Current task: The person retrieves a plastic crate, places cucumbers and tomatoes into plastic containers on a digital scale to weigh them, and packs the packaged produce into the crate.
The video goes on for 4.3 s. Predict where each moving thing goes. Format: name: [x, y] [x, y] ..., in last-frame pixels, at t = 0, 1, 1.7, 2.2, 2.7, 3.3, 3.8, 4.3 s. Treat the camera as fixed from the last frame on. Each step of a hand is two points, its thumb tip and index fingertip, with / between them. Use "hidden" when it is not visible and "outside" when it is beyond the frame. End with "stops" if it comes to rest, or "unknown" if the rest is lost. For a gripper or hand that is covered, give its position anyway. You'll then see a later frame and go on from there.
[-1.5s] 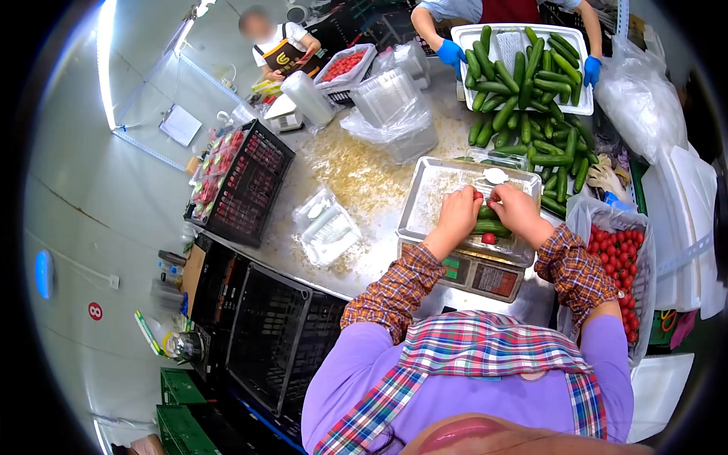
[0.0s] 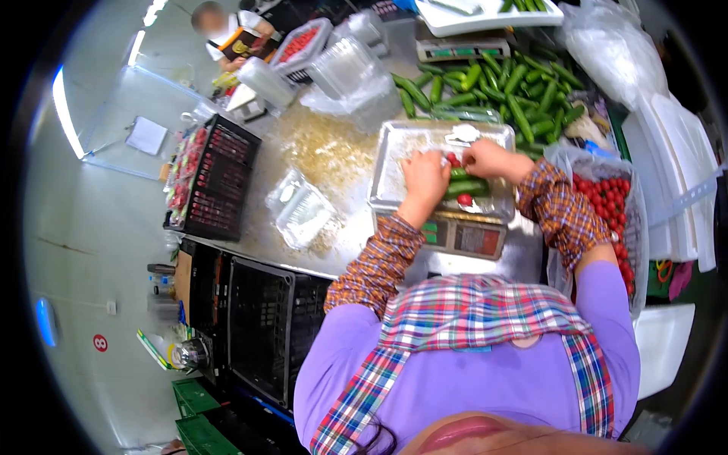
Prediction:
handful of red cherry tomatoes: hidden hidden hidden hidden [632, 194] hidden hidden [646, 232]
left hand: [446, 164]/[441, 156] [425, 148]/[422, 140] [466, 186]/[468, 181] [529, 173]/[534, 161] [586, 198]/[584, 194] [577, 222]/[584, 209] [583, 224]/[588, 220] [592, 256]/[597, 248]
right hand: [469, 171]/[466, 166] [453, 121]/[449, 118] [572, 176]/[569, 163] [587, 218]/[594, 205] [632, 193]/[625, 186] [607, 224]/[607, 219] [605, 218]/[605, 218] [653, 214]/[640, 209]

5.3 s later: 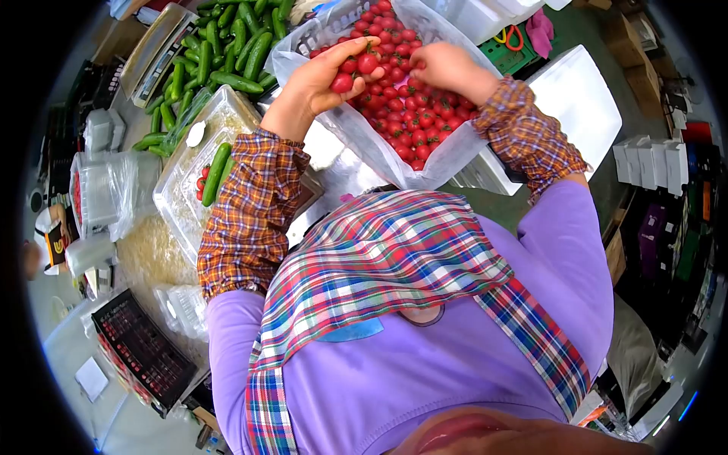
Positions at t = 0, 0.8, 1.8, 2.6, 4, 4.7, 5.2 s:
handful of red cherry tomatoes: [355, 72] [174, 250] [206, 263] stops
handful of red cherry tomatoes: hidden [237, 162] [248, 188] stops
few red cherry tomatoes: hidden hidden hidden hidden [250, 155] [226, 208] hidden
left hand: [358, 39]/[377, 40] [170, 210]/[178, 197] [181, 238]/[182, 228] [297, 285]/[297, 274] [297, 274]/[299, 265] [306, 280]/[309, 271] [306, 280]/[309, 271]
right hand: [413, 73]/[421, 70] [218, 178]/[221, 172] [193, 208]/[187, 192] [408, 109]/[398, 85] [216, 155]/[216, 148] [213, 206]/[222, 208] [239, 204]/[223, 193]

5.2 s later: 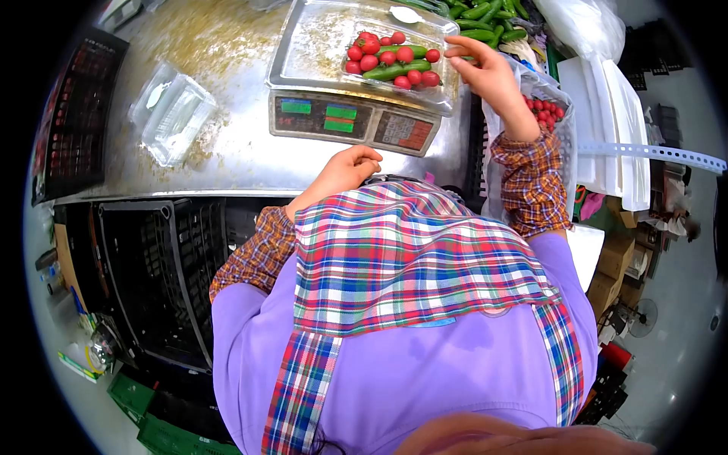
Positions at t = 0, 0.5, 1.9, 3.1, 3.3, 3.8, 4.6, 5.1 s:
clear plastic clamshell container: [392, 59] [392, 59] [392, 59] [392, 59] [411, 37] stops
handful of red cherry tomatoes: [367, 52] [367, 52] [367, 52] [385, 29] stops
left hand: [375, 164]/[379, 161] [373, 166]/[378, 163] outside [380, 30]/[378, 16] [391, 26]/[387, 13] outside/[341, 6] [359, 44]/[353, 41] outside/[243, 1]
right hand: [450, 62]/[445, 42] [435, 77]/[439, 59] [573, 101]/[572, 86] [478, 24]/[483, 26] [493, 2]/[486, 7] [453, 62]/[463, 54] [443, 75]/[444, 77] [508, 69]/[500, 63]

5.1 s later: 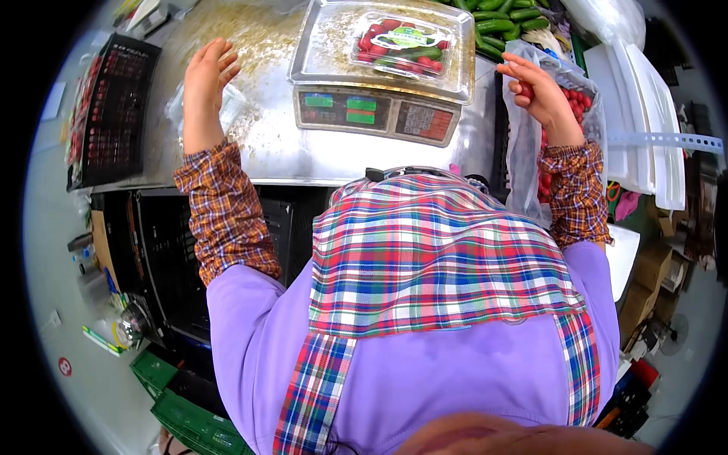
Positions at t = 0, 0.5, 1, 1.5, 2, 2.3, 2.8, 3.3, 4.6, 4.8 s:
clear plastic clamshell container: [402, 48] [410, 67] [249, 169] [197, 280] [224, 234] [181, 257] hidden hidden hidden hidden
clear plastic clamshell container: [224, 108] [224, 108] [224, 108] [224, 108] [224, 108] [224, 108] [176, 143] [132, 100] [417, 13] [417, 13]
few red cherry tomatoes: [523, 92] [475, 101] [432, 133] [378, 177] [344, 197] [351, 193] [433, 177] [509, 166] hidden hidden
left hand: [222, 39]/[224, 41] [382, 59]/[359, 68] [210, 209]/[188, 192] [180, 287]/[184, 281] [205, 241]/[214, 252] [144, 253]/[148, 257] [205, 161]/[201, 161] [161, 111]/[159, 109] [500, 9]/outside [497, 14]/outside
right hand: [510, 63]/[502, 55] [451, 73]/[456, 81] [357, 191]/[339, 116] [351, 159]/[344, 141] [321, 176]/[322, 162] [330, 173]/[329, 160] [406, 154]/[400, 138] [503, 135]/[500, 122] [590, 93]/[589, 86] [590, 90]/[589, 83]

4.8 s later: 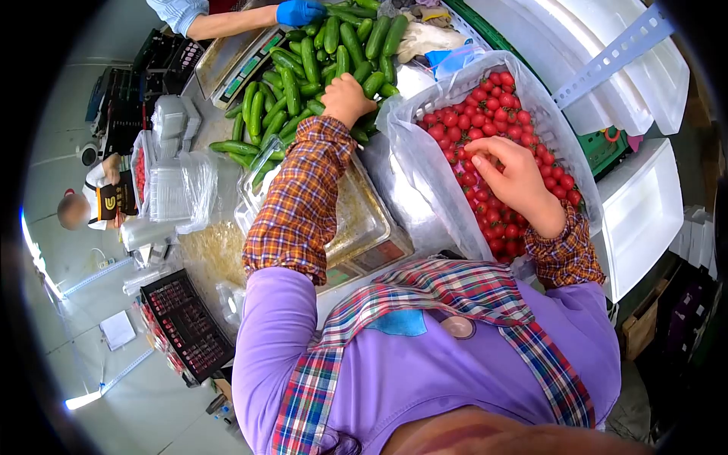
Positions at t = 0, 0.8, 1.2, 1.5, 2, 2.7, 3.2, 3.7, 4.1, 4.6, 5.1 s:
pair of green cucumbers: [364, 89] [332, 105] [326, 242] [298, 241] [308, 233] [310, 238] [308, 242] [308, 232] [310, 228] [308, 220] [308, 220]
left hand: [374, 105]/[346, 84] [316, 102]/[364, 90] [315, 257]/[350, 222] [303, 255]/[293, 237] [314, 246]/[297, 238] [307, 242]/[301, 235] [286, 235]/[281, 228] [293, 236]/[292, 218] [293, 230]/[292, 221] [297, 231]/[292, 221] [398, 259]/[399, 250]
right hand: [477, 159]/[472, 148] [482, 151]/[473, 136] [399, 206]/[386, 183] [405, 221]/[393, 211] [402, 222]/[394, 213] [404, 222]/[396, 213] [409, 221]/[400, 212] [404, 221]/[396, 212] [416, 203]/[407, 194] [505, 155]/[506, 145] [500, 148]/[501, 146]

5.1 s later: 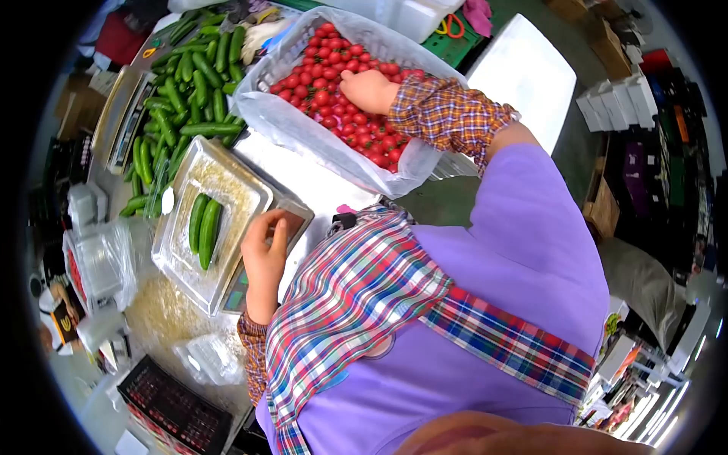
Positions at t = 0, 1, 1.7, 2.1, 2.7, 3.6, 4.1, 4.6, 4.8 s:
handful of red cherry tomatoes: hidden [360, 79] hidden hidden hidden [275, 270] [246, 272] [194, 250] [196, 254]
left hand: [283, 222]/[282, 214] [305, 235]/[308, 230] [306, 238]/[313, 235] [307, 247]/[313, 244] [315, 263]/[321, 257] [265, 239]/[277, 233] [235, 266]/[237, 244] [195, 259]/[191, 251] [195, 270]/[191, 264]
right hand: [354, 90]/[356, 89] [342, 66]/[343, 74] [320, 110]/[315, 99] [318, 111]/[307, 93] [314, 101]/[311, 91] [269, 269]/[255, 274] [269, 225]/[257, 235] [376, 166]/[360, 151] [384, 171]/[368, 163]

